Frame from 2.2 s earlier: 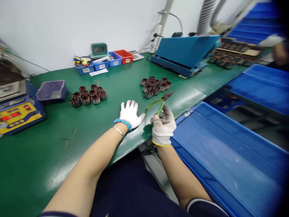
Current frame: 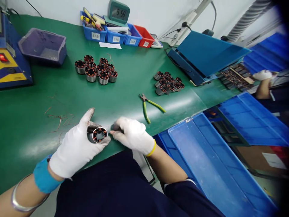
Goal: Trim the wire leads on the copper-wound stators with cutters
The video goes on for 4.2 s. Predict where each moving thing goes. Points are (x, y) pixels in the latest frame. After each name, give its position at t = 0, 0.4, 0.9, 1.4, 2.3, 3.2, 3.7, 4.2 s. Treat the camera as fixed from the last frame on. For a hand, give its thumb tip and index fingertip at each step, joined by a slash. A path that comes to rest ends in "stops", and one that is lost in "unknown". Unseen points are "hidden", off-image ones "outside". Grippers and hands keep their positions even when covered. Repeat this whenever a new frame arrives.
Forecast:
left hand: (106, 137)/(92, 109) (105, 137)/(94, 111) (101, 140)/(99, 117) (98, 139)/(98, 123) (102, 138)/(93, 129) (99, 137)/(93, 130) (106, 136)/(104, 129) (105, 137)/(106, 134)
right hand: (109, 133)/(112, 127) (106, 128)/(107, 132) (110, 143)/(113, 122) (103, 147)/(103, 130) (111, 136)/(113, 134) (103, 142)/(103, 121) (108, 134)/(106, 135) (113, 136)/(113, 137)

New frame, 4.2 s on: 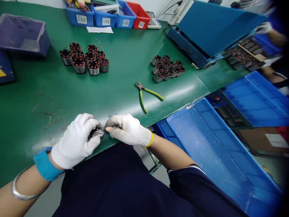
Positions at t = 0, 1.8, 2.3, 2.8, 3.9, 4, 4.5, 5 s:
green-handled cutters: (143, 92) (143, 92) (143, 92) (143, 92) (143, 91) (143, 90) (144, 97) (115, 134)
copper-wound stator: (94, 133) (95, 141) (99, 139) (96, 145) (91, 132) (91, 130) (87, 128) (90, 122)
right hand: (107, 129)/(107, 131) (106, 141)/(106, 144) (106, 145)/(110, 149) (105, 155)/(111, 155) (140, 111)/(151, 90) (142, 110)/(150, 89) (146, 100)/(146, 86) (116, 154)/(109, 142)

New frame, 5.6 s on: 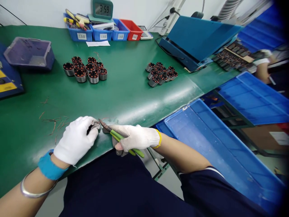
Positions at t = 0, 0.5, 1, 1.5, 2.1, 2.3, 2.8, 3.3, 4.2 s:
green-handled cutters: (113, 133) (113, 124) (119, 127) (119, 127) (119, 127) (114, 120) (123, 108) stops
copper-wound stator: (92, 128) (87, 134) (95, 116) (148, 79) stops
copper-wound stator: (93, 77) (93, 77) (93, 77) (93, 77) (94, 133) (94, 132) stops
left hand: (95, 126)/(95, 127) (84, 121)/(83, 114) (68, 118)/(63, 109) (83, 119)/(78, 111) (95, 138)/(88, 111) (96, 137)/(88, 113) (99, 133)/(87, 109) (99, 135)/(86, 109) (99, 138)/(88, 108)
right hand: (114, 150)/(102, 136) (115, 135)/(111, 122) (94, 118)/(93, 105) (102, 85)/(100, 70) (101, 137)/(96, 124) (119, 129)/(118, 124) (102, 128)/(106, 129) (99, 119)/(102, 119) (101, 131)/(96, 125)

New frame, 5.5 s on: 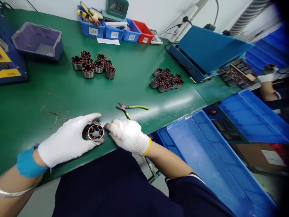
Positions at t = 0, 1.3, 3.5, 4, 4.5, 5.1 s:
green-handled cutters: (128, 110) (128, 110) (128, 110) (128, 110) (129, 111) (134, 122)
copper-wound stator: (94, 132) (103, 135) (112, 153) (98, 135) (95, 127) (96, 124)
left hand: (101, 138)/(99, 114) (104, 134)/(104, 134) unknown
right hand: (111, 131)/(108, 128) (99, 140)/(108, 140) (116, 145)/(114, 151) (124, 128)/(124, 134) (139, 124)/(137, 105) (130, 134)/(123, 113)

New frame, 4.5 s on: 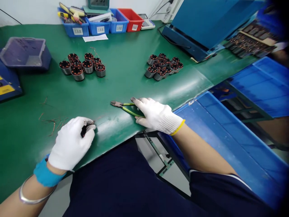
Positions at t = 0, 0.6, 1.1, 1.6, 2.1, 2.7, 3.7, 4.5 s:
green-handled cutters: (125, 107) (128, 117) (110, 134) (108, 129) (117, 114) (117, 114) (111, 116) (118, 105)
copper-wound stator: (86, 129) (87, 126) (87, 126) (88, 128) (80, 132) hidden (141, 73) (141, 73)
copper-wound stator: (100, 70) (100, 70) (100, 70) (100, 70) (100, 70) (100, 70) (96, 133) (93, 133)
left hand: (91, 127)/(91, 124) (91, 122)/(92, 124) (92, 122)/(93, 122) (93, 123)/(93, 125) (68, 118)/(66, 110) (76, 120)/(67, 112) (96, 138)/(89, 113) (97, 137)/(86, 111)
right hand: (135, 119)/(132, 100) (125, 130)/(116, 111) (108, 154)/(109, 143) (108, 141)/(99, 132) (84, 141)/(80, 119) (123, 74)/(130, 53) (119, 122)/(115, 112) (104, 123)/(107, 121)

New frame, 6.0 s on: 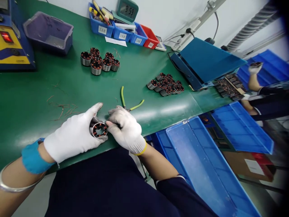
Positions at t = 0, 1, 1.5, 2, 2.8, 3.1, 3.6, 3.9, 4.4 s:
copper-wound stator: (98, 129) (91, 132) (92, 134) (92, 136) (92, 136) (93, 135) (92, 134) (97, 136) (95, 138)
left hand: (105, 134)/(101, 104) (101, 135)/(105, 122) (109, 140)/(110, 129) (109, 140)/(109, 132) (109, 139)/(108, 133) (110, 137)/(108, 133) (107, 136)/(108, 133) stops
right hand: (105, 122)/(105, 126) (101, 154)/(106, 133) (110, 134)/(113, 137) (116, 139)/(118, 141) (109, 148)/(112, 146) (140, 131)/(136, 141) (113, 140)/(117, 139) (114, 127)/(116, 123) (114, 139)/(110, 140)

